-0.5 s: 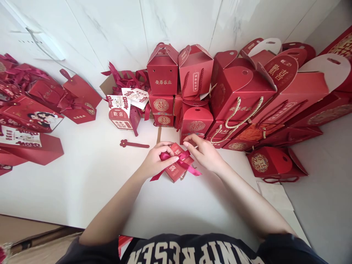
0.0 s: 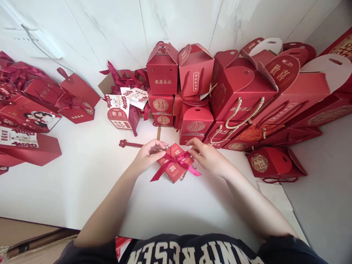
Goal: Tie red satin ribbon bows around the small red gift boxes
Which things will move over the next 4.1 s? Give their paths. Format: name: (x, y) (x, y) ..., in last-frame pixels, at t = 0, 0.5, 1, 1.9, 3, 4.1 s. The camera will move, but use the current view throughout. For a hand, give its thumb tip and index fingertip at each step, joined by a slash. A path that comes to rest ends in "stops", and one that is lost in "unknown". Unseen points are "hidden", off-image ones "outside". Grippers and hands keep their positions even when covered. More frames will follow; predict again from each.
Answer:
left hand: (166, 151)/(164, 150) (161, 148)/(158, 151) (168, 169)/(167, 177) (166, 169)/(158, 176) (180, 162)/(179, 162) (168, 158)/(157, 164)
right hand: (190, 149)/(187, 147) (195, 153)/(201, 164) (187, 160)/(188, 160) (184, 149)/(190, 158) (182, 154)/(184, 158) (186, 152)/(192, 158)

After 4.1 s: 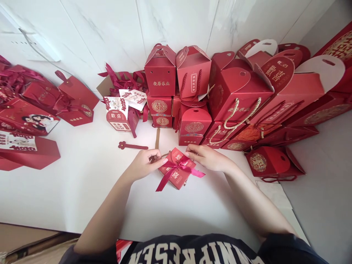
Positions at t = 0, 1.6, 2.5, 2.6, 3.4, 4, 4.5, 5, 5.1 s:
small red gift box with satin bow and gold cord: (177, 168) (175, 168) (179, 166) (180, 167) (104, 147) (59, 135) stops
left hand: (168, 159)/(157, 165) (162, 166)/(170, 150) (171, 185)/(173, 144) (171, 185)/(175, 148) unknown

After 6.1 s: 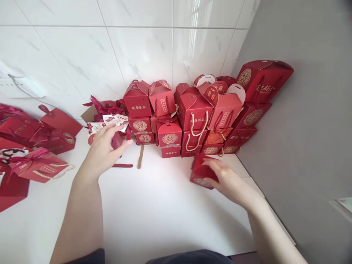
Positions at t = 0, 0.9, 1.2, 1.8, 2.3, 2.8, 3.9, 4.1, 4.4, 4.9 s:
small red gift box with red cord handles: (205, 172) (153, 174) (156, 174) (159, 175) (156, 171) (151, 168) (151, 170) (150, 167) stops
red satin ribbon: hidden hidden hidden hidden hidden hidden (125, 140) (149, 158) (165, 167) (170, 154)
left hand: (131, 142)/(126, 127) (149, 157)/(141, 159) (149, 166)/(147, 169) unknown
right hand: (206, 174)/(206, 167) (156, 193)/(158, 194) (160, 179)/(161, 181) (168, 167)/(170, 169) (163, 174)/(160, 169) (160, 181)/(153, 154) (161, 171)/(163, 174) (159, 169)/(153, 154) (161, 168)/(153, 172) (182, 142)/(177, 152)

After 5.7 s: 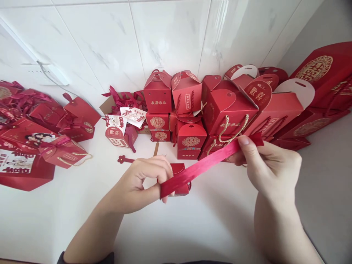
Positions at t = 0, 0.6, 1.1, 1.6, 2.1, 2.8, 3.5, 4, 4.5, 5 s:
red satin ribbon: (206, 163) (203, 169) (196, 166) (167, 176) (182, 180) (184, 176) (188, 180) (197, 171) (185, 162) (202, 159)
left hand: (165, 184)/(163, 204) (168, 179)/(161, 192) (167, 194)/(154, 201) (175, 171)/(179, 181) (177, 173)/(186, 169) (181, 183)/(195, 181) (178, 170)/(194, 167) (193, 180)/(192, 193) (148, 150)/(158, 158) (159, 159)/(157, 173)
right hand: (240, 140)/(236, 161) (242, 144)/(249, 163) (235, 145)/(246, 155) (178, 178)/(171, 167) (186, 203)/(175, 215) (188, 174)/(182, 179) (190, 206)/(182, 223) (196, 182)/(181, 171) (226, 201)/(213, 197) (284, 167)/(270, 148)

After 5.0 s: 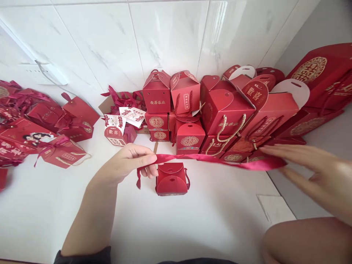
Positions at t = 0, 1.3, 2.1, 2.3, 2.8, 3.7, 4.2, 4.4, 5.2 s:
small red gift box with red cord handles: (172, 179) (172, 179) (177, 185) (178, 182) (179, 181) (175, 181) stops
red satin ribbon: (201, 158) (186, 174) (211, 182) (208, 184) (207, 187) (195, 180) (196, 183) (195, 186) (200, 191)
left hand: (158, 158)/(156, 172) (185, 170)/(170, 189) (159, 188)/(172, 184) (160, 172)/(177, 178) (176, 181)/(179, 176) (173, 161)/(172, 168) (172, 178)/(173, 164) (165, 171)/(170, 161) (165, 177)/(172, 160)
right hand: (280, 166)/(267, 147) (189, 183)/(174, 172) (198, 166)/(203, 174) (198, 169)/(207, 178) (195, 171)/(207, 184) (186, 163)/(183, 157) (192, 155)/(196, 155) (188, 161)/(184, 169) (178, 172)/(172, 180)

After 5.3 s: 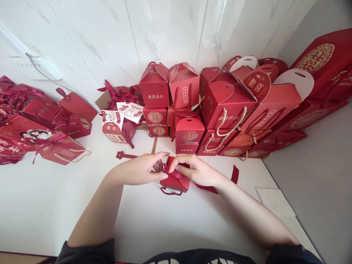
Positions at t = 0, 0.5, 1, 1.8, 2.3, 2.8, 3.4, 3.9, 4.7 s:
small red gift box with red cord handles: (174, 175) (175, 175) (176, 174) (176, 174) (175, 174) (177, 173) (177, 173) (181, 178) (190, 185)
red satin ribbon: (199, 186) (184, 176) (187, 173) (187, 173) (189, 172) (181, 168) (176, 168) (177, 171) (187, 175)
left hand: (167, 174)/(170, 156) (164, 159)/(156, 167) (128, 149)/(128, 149) (169, 166)/(170, 165) (173, 165)/(165, 170) (163, 166)/(155, 170) (129, 159)/(122, 166) (141, 158)/(131, 168) (167, 150)/(172, 154)
right hand: (176, 167)/(170, 175) (179, 164)/(171, 168) (199, 171)/(200, 171) (192, 176)/(184, 168) (185, 164)/(194, 172) (189, 170)/(189, 171) (201, 163)/(204, 170) (207, 148)/(212, 156) (221, 137)/(237, 146)

